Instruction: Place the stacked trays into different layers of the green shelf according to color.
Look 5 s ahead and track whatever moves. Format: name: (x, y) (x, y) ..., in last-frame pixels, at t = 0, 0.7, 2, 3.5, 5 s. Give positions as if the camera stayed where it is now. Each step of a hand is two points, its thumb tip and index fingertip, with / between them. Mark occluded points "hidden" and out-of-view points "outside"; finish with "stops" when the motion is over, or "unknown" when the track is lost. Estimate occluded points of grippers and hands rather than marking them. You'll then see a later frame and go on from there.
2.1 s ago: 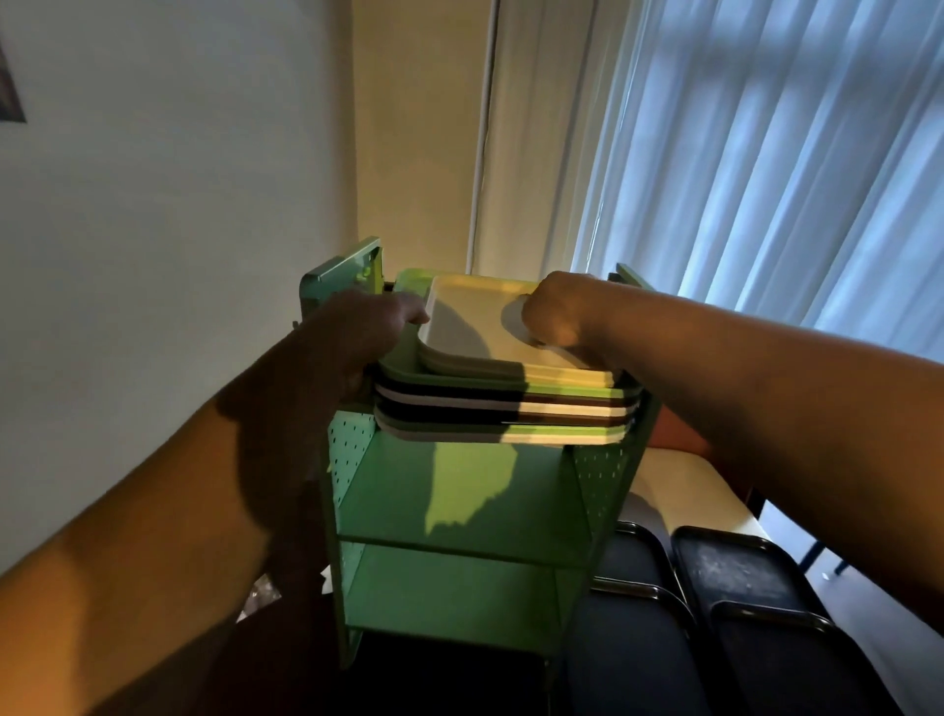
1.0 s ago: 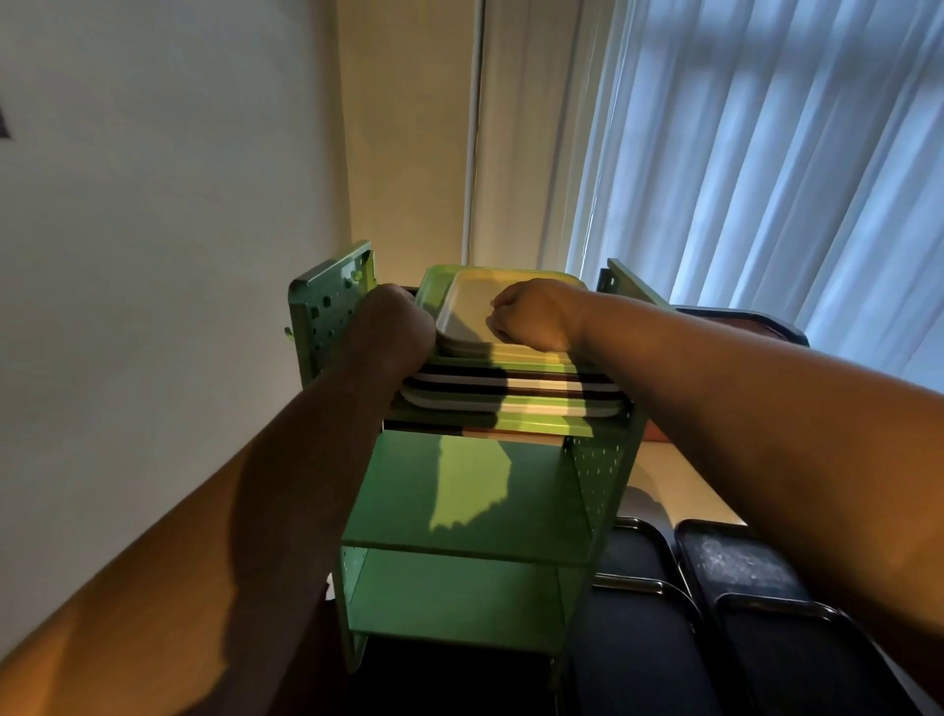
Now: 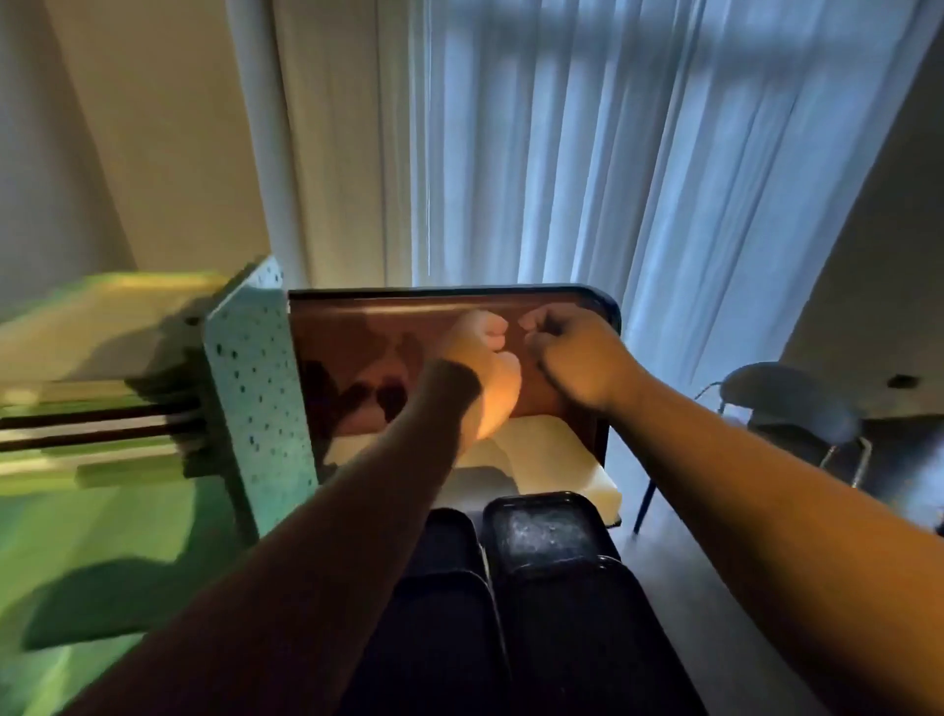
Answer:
black tray: (593, 647) (618, 690) (567, 577) (447, 698) (444, 628)
left hand: (495, 366)/(502, 332) (579, 665)/(522, 647) (529, 562)/(492, 549) (387, 674)/(342, 669) (395, 612)/(350, 605)
right hand: (531, 332)/(517, 332) (662, 663)/(667, 646) (623, 580)/(623, 554) (522, 684)/(515, 664) (508, 622)/(509, 633)

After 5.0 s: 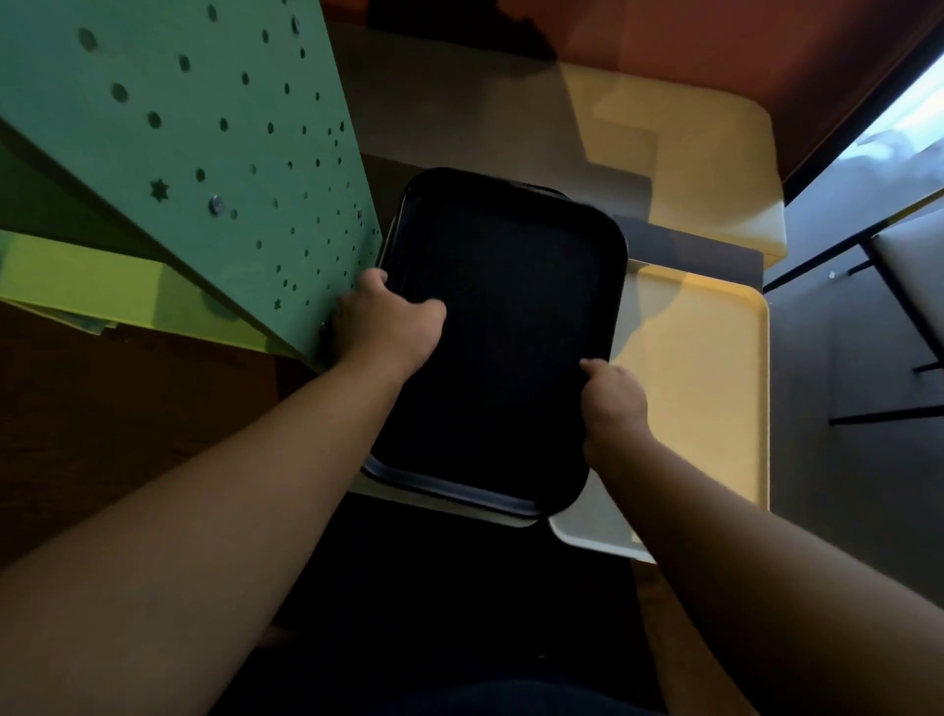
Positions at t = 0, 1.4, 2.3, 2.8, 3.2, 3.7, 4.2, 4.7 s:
black tray: (499, 343) (524, 270) hidden hidden hidden hidden outside outside
left hand: (437, 305)/(385, 272) (535, 431)/(508, 312) unknown
right hand: (582, 364)/(577, 372) (634, 248)/(637, 246) unknown

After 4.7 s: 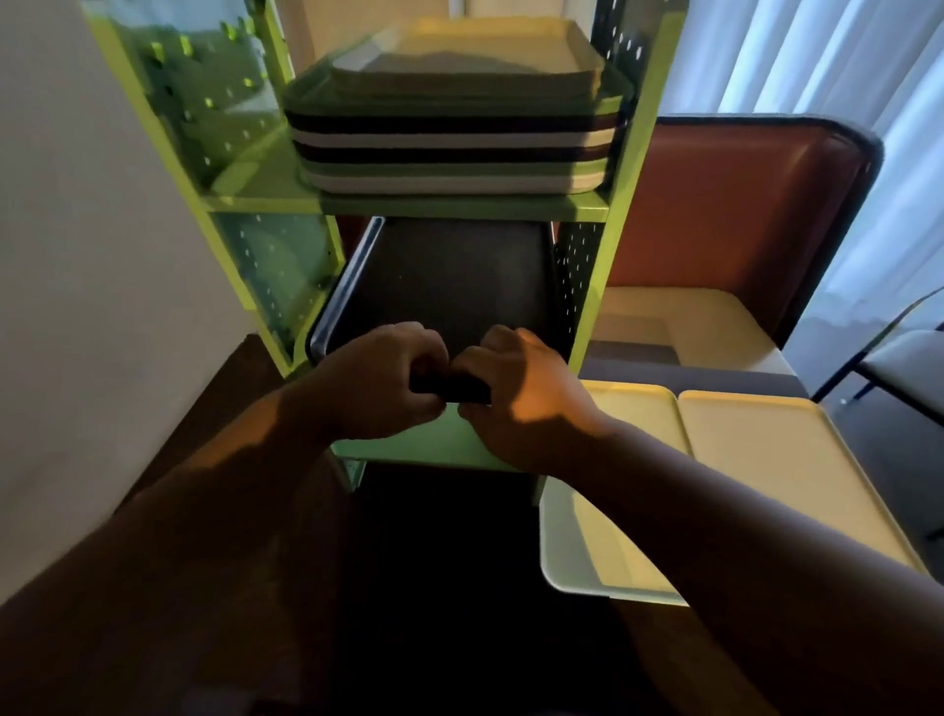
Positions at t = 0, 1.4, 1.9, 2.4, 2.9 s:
off-white tray: (789, 475) (825, 489) (696, 453) (627, 471) (632, 469)
left hand: (445, 402)/(445, 380) (740, 533)/(706, 517) (599, 497)/(606, 520) (536, 540)/(536, 515) (549, 542)/(543, 523)
right hand: (457, 401)/(451, 373) (920, 505)/(911, 537) (772, 468)/(760, 495) (713, 523)/(697, 504) (644, 564)/(640, 519)

